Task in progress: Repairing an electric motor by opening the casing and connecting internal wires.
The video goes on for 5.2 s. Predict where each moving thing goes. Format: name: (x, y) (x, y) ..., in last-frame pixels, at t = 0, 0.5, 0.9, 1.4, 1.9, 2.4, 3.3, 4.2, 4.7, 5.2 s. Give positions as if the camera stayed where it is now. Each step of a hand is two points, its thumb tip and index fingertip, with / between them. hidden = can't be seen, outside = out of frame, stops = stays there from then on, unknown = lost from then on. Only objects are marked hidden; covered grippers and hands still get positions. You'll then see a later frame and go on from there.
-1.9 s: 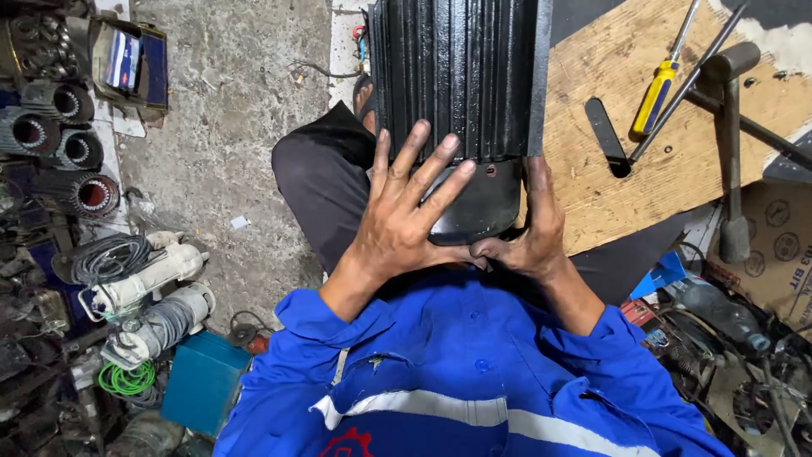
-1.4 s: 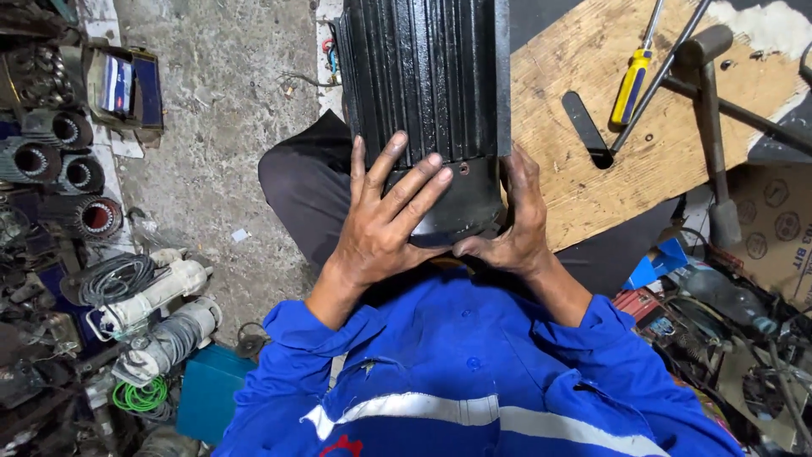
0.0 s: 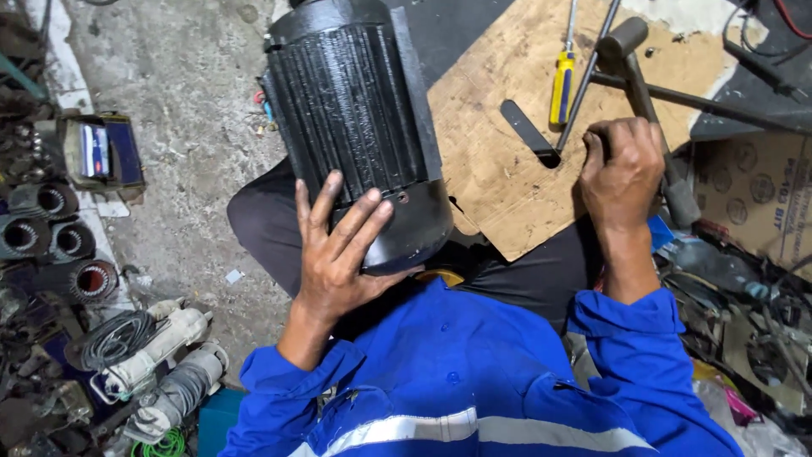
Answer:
small metal screw: (678, 37) (674, 50) (671, 62) (667, 79) (508, 219) (455, 289) (448, 284) (443, 283) (447, 279) (455, 275)
left hand: (418, 259)/(389, 206) (420, 252)/(390, 202) (422, 258)/(390, 205) (421, 256)/(392, 201) (433, 277)/(429, 261) (462, 303)/(452, 283) (443, 295)/(446, 279) (432, 291)/(439, 275) (442, 294)/(442, 275) (446, 292)/(445, 274)
right hand: (595, 137)/(595, 133) (666, 83)/(667, 67) (678, 21)/(671, 24) (674, 85)/(675, 72) (511, 226)/(511, 213) (459, 300)/(451, 301) (447, 304)/(450, 303) (439, 292)/(445, 297) (444, 292)/(448, 288) (454, 277)/(461, 281)

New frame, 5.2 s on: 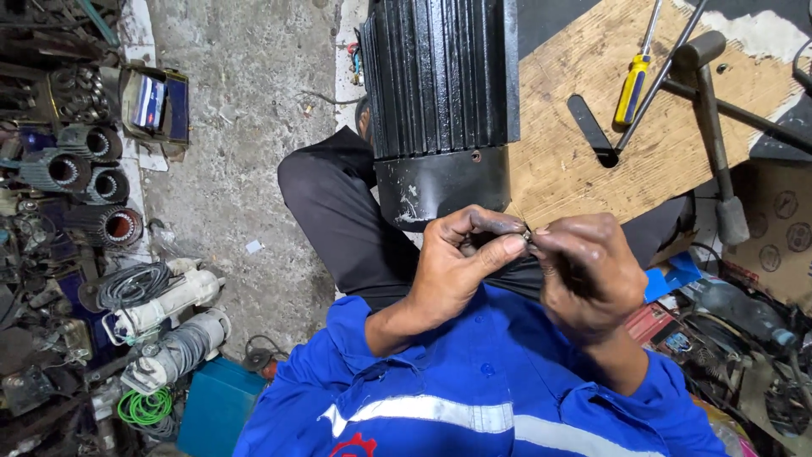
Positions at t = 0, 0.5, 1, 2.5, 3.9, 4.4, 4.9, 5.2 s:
black finned electric motor: (441, 91) (441, 91) (441, 91) (437, 103) (424, 101) (416, 98) (418, 105) (428, 84)
small metal screw: (528, 236) (532, 221) (525, 222) (472, 159) hidden hidden (723, 83) (667, 104)
left hand: (523, 246)/(520, 232) (527, 235)/(524, 222) (519, 241)/(523, 227) (461, 233)/(460, 163) (463, 237)/(451, 167) (456, 235)/(444, 168) (455, 237)/(444, 170) (477, 218)/(458, 153)
right hand: (531, 235)/(538, 239) (542, 219)/(535, 226) (529, 217)/(530, 225) (483, 177)/(480, 160) (586, 142)/(589, 126) (712, 111)/(718, 102) (717, 93)/(741, 76) (669, 115)/(689, 101)

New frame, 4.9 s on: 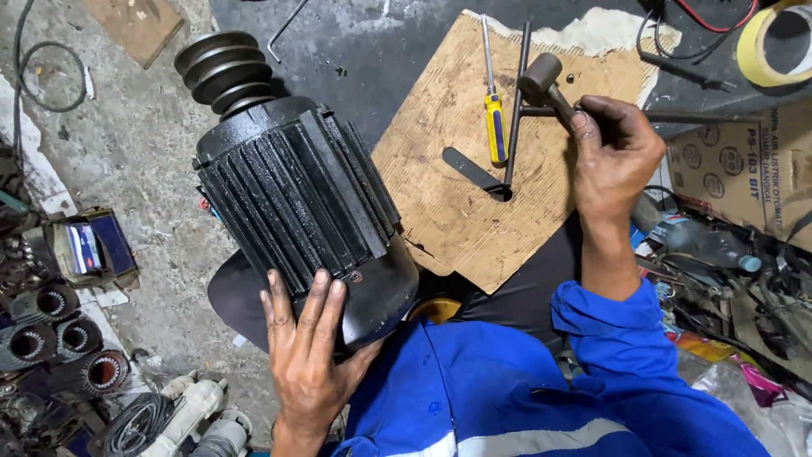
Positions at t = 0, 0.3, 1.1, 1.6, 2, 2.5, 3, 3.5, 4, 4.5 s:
black finned electric motor: (304, 213) (292, 203) (283, 229) stops
small metal screw: (575, 109) (530, 147) (346, 276) (350, 275) (347, 280) stops
right hand: (573, 119)/(586, 101) (536, 155)/(547, 141) (361, 277)/(348, 273) (382, 280)/(350, 276) (368, 279)/(349, 275) (362, 277)/(350, 276) (352, 281)/(351, 276) (356, 272)/(345, 267) (364, 273)/(347, 272) (359, 276)/(351, 272)

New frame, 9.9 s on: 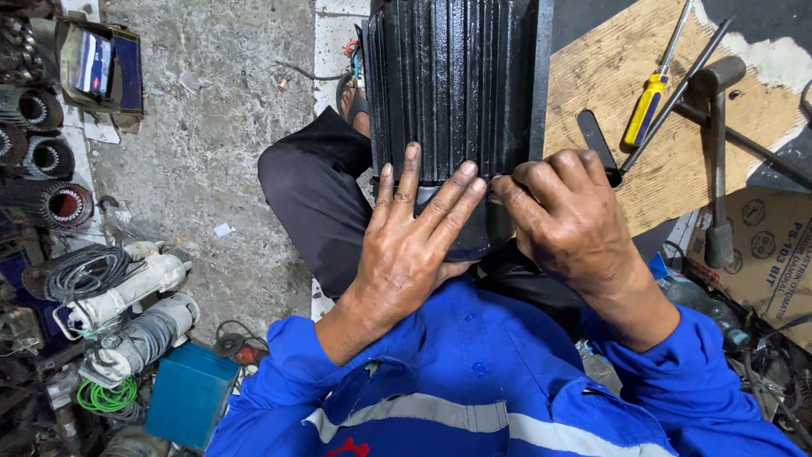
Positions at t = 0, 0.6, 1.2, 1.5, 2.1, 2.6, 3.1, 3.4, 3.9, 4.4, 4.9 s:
small metal screw: (491, 190) (491, 187) (491, 187) (492, 186) (490, 189) (493, 189) (492, 191) (491, 192) (489, 192) (518, 195) (532, 204)
left hand: (473, 253)/(481, 184) (476, 253)/(481, 184) (472, 258)/(482, 185) (471, 255)/(482, 185) (474, 255)/(482, 186) (474, 258)/(482, 186) (473, 260)/(483, 187) (472, 262)/(480, 187) (474, 254)/(479, 187) (481, 254)/(470, 183) (493, 284)/(469, 185)
right hand: (507, 194)/(500, 174) (519, 189)/(496, 180) (511, 191)/(498, 181) (509, 191)/(499, 184) (508, 191)/(501, 188) (503, 192)/(502, 180) (506, 184)/(499, 176) (503, 189)/(497, 182) (500, 192)/(498, 180) (525, 195)/(524, 182) (533, 199)/(542, 193)

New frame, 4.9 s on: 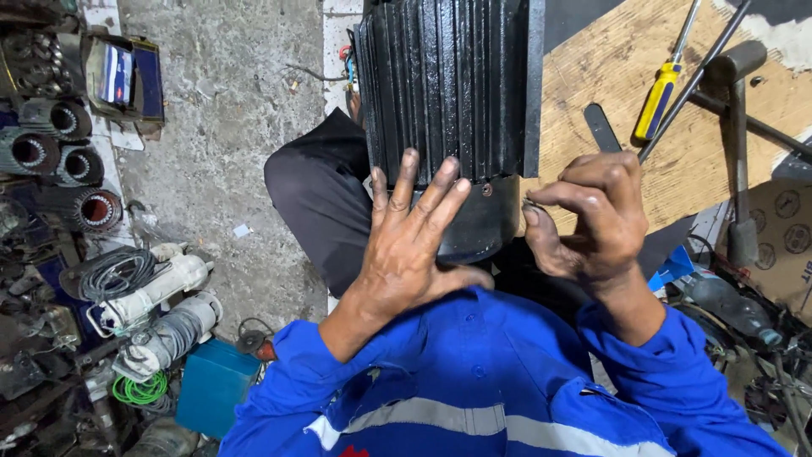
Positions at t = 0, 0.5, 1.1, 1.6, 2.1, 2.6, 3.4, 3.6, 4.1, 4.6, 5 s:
black finned electric motor: (449, 109) (444, 98) (448, 103) (450, 103) (451, 105) (457, 102) (467, 111) (464, 121) (464, 128) (462, 146) (462, 146)
small metal screw: (529, 202) (570, 162) (545, 188) (514, 188) (505, 193) (572, 168) (524, 224) (524, 227) (523, 233) (541, 231) (569, 197)
left hand: (493, 283)/(465, 182) (462, 201)/(426, 128) (495, 281)/(475, 181) (500, 255)/(477, 179) (498, 254)/(477, 179) (500, 258)/(475, 177) (485, 255)/(471, 179) (487, 257)/(467, 178) (492, 258)/(481, 186) (534, 311)/(542, 244) (553, 321)/(568, 217)
right hand: (531, 197)/(540, 189) (579, 172)/(578, 169) (547, 190)/(553, 181) (516, 193)/(521, 181) (507, 195)/(512, 185) (572, 173)/(569, 173) (508, 239)/(530, 211) (511, 268)/(527, 250) (522, 238)/(528, 223) (533, 242)/(550, 230) (562, 193)/(577, 193)

